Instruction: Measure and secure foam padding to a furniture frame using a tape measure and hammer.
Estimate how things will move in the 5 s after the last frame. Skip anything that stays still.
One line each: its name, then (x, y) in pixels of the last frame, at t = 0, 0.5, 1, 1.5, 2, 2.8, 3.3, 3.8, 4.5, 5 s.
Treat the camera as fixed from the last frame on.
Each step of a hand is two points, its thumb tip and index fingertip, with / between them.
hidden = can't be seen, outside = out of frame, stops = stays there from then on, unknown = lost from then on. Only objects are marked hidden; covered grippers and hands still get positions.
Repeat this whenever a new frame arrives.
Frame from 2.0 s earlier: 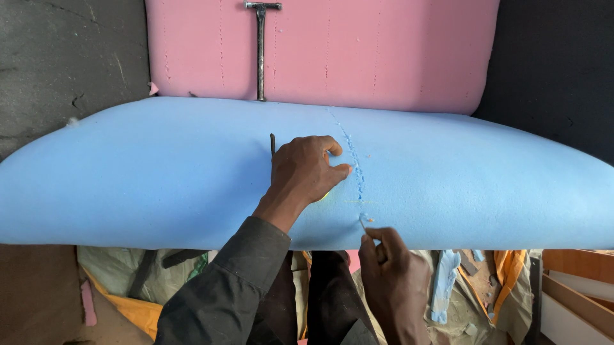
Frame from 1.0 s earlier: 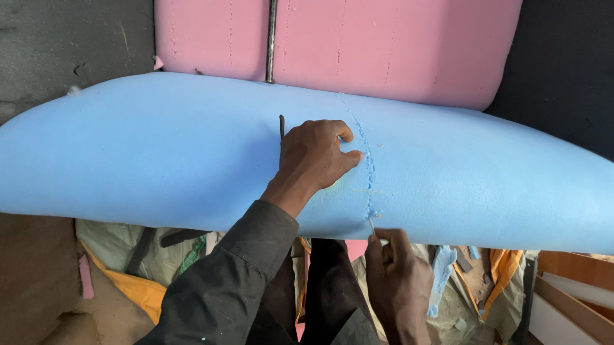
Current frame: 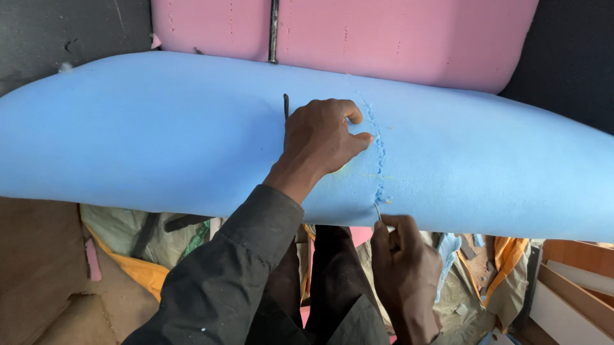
thin metal nail: (378, 213) (372, 223) (370, 231) (367, 233) (369, 232) (371, 222) (366, 232) (363, 230) stops
right hand: (382, 225)/(384, 227) (377, 239)/(380, 243) (375, 245)/(377, 249) (372, 245)/(375, 252) (372, 243)/(372, 250) (372, 236)/(374, 243) (369, 243)/(369, 249) (364, 241)/(366, 248) (368, 239)/(367, 243) (362, 239)/(363, 244)

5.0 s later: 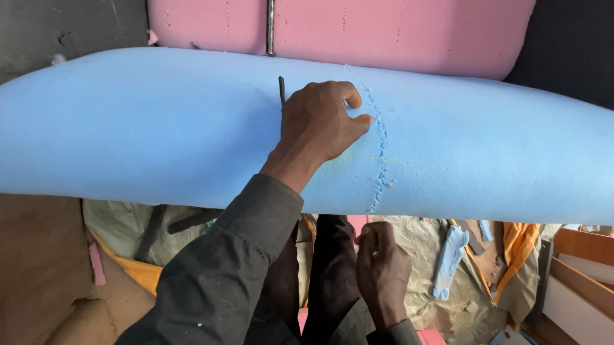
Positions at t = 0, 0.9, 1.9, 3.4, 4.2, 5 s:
yellow tape measure: (336, 152) (344, 131) (344, 134) (343, 132) stops
thin metal nail: (367, 219) (392, 200) (371, 87) (378, 95) (387, 166) (415, 114)
left hand: (368, 120)/(354, 107) (360, 116)/(354, 113) (366, 119)/(360, 115) (364, 117)/(358, 115) (359, 118)/(353, 124) (361, 116)/(356, 123)
right hand: (365, 232)/(367, 238) (391, 213)/(393, 199) (378, 76)/(372, 81) (391, 81)/(383, 85) (397, 190)/(392, 173) (437, 153)/(432, 140)

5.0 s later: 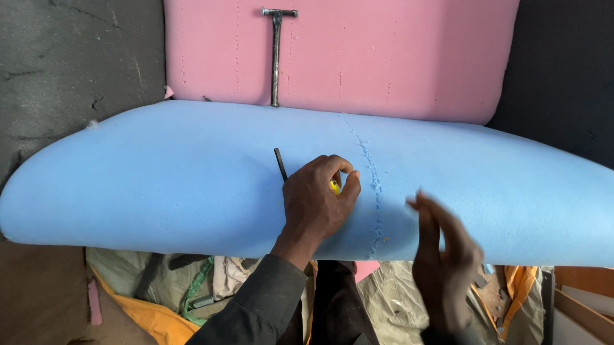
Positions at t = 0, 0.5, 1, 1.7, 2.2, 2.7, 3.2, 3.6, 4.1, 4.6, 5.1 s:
yellow tape measure: (335, 187) (336, 186) (338, 185) (322, 134) (291, 129) (296, 128) (293, 121) (294, 114) (296, 116) (296, 113) (314, 109)
thin metal nail: (401, 172) (414, 145) (409, 146) (386, 155) (390, 173) (399, 139) (344, 108) (340, 111) (341, 113) (350, 102) hidden
left hand: (354, 175)/(349, 180) (358, 175)/(350, 175) (358, 170)/(353, 178) (325, 107)/(319, 119) (300, 111)/(294, 113) (307, 110)/(302, 109) (313, 113)/(311, 118) (314, 106)/(309, 114) (314, 105)/(311, 114) (314, 103)/(312, 111) (343, 91)/(333, 86)
right hand: (421, 209)/(416, 197) (408, 161)/(405, 151) (404, 161)/(401, 149) (394, 164)/(388, 160) (404, 190)/(395, 176) (406, 132)/(403, 131) (351, 108)/(348, 109) (345, 110)/(342, 113) (343, 109)/(341, 115) (357, 89)/(352, 96) (339, 92)/(330, 96)

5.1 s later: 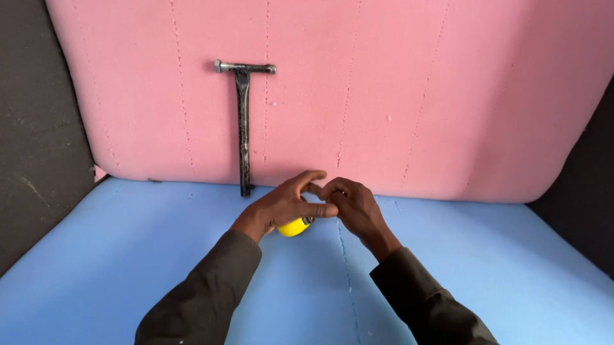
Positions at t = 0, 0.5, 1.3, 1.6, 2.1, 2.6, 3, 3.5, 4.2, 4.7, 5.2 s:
yellow tape measure: (295, 225) (312, 228) (319, 215) (319, 215) (321, 219) (323, 220) (318, 223) (319, 223) (327, 203) (324, 206) (327, 199)
thin metal nail: hidden hidden (419, 210) (419, 210) (425, 212) (436, 204) (446, 197) (422, 228) (428, 214) (412, 214) (403, 195)
left hand: (335, 211)/(324, 172) (357, 238)/(346, 179) (326, 213)/(326, 214) (325, 213)/(327, 215) (330, 214)/(331, 216) (328, 215)/(335, 218) (331, 217)/(334, 217) (330, 218)/(334, 217) (327, 201)/(331, 204) (324, 194)/(329, 203) (324, 194)/(330, 204)
right hand: (331, 190)/(319, 191) (336, 213)/(325, 213) (401, 216)/(400, 213) (403, 214)/(400, 212) (409, 213)/(404, 210) (453, 198)/(444, 211) (444, 199)/(435, 195) (427, 220)/(424, 219) (439, 211)/(434, 207) (423, 208)/(420, 209) (414, 198)/(406, 195)

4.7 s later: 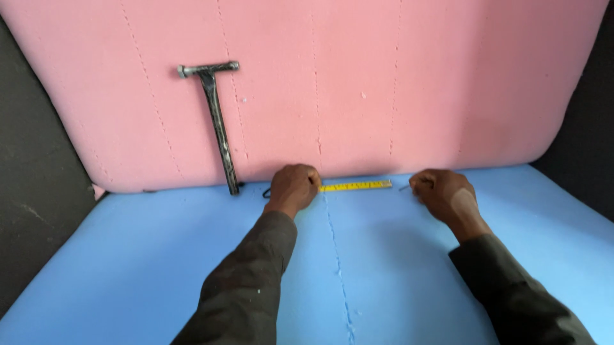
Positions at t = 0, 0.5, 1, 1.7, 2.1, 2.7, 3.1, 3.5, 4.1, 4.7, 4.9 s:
yellow tape measure: (315, 191) (317, 183) (315, 184) (317, 185) (311, 204) (315, 234) (316, 234) (315, 238) (318, 234) (314, 233) (309, 229)
thin metal nail: (405, 187) (394, 169) (394, 170) (402, 189) (441, 237) (432, 223) (426, 225) (424, 229) stops
left hand: (313, 179)/(320, 187) (313, 179)/(320, 187) (313, 180)/(319, 186) (311, 179)/(320, 188) (311, 201)/(317, 206) (320, 232)/(323, 237) (317, 233)/(323, 240) (318, 235)/(325, 241) (317, 235)/(326, 243) (319, 232)/(326, 237) (319, 228)/(323, 233)
right hand: (415, 179)/(412, 180) (405, 171)/(398, 169) (405, 171)/(399, 170) (416, 183)/(411, 185) (462, 237)/(453, 239) (451, 227)/(440, 223) (444, 230)/(434, 228) (442, 232)/(431, 228) (433, 235)/(425, 229) (440, 238)/(430, 236) (440, 230)/(428, 232)

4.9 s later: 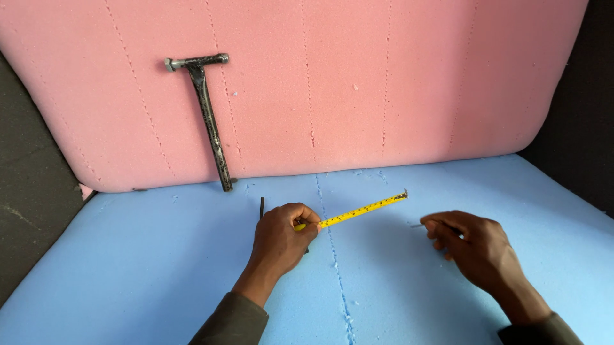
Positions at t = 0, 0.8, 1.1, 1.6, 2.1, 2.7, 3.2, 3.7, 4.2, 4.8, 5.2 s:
yellow tape measure: (305, 227) (310, 208) (310, 210) (310, 209) (309, 206) (309, 201) (309, 201) (303, 204) stops
thin metal nail: (416, 225) (421, 216) (421, 214) (402, 198) (408, 196) (400, 187) (398, 186) (400, 195) (388, 164) (396, 195) (396, 194)
left hand: (315, 226)/(319, 230) (315, 208)/(318, 212) (312, 210)/(318, 214) (312, 210)/(319, 213) (312, 207)/(318, 208) (310, 200)/(316, 202) (311, 200)/(316, 203) (306, 195)/(313, 193) stops
right hand: (434, 224)/(423, 227) (438, 216)/(427, 218) (436, 212)/(425, 213) (411, 200)/(406, 196) (415, 196)/(413, 196) (410, 186)/(405, 185) (408, 186)/(403, 184) (409, 190)/(404, 193) (392, 169)/(389, 166) (404, 196)/(399, 194) (404, 196)/(402, 193)

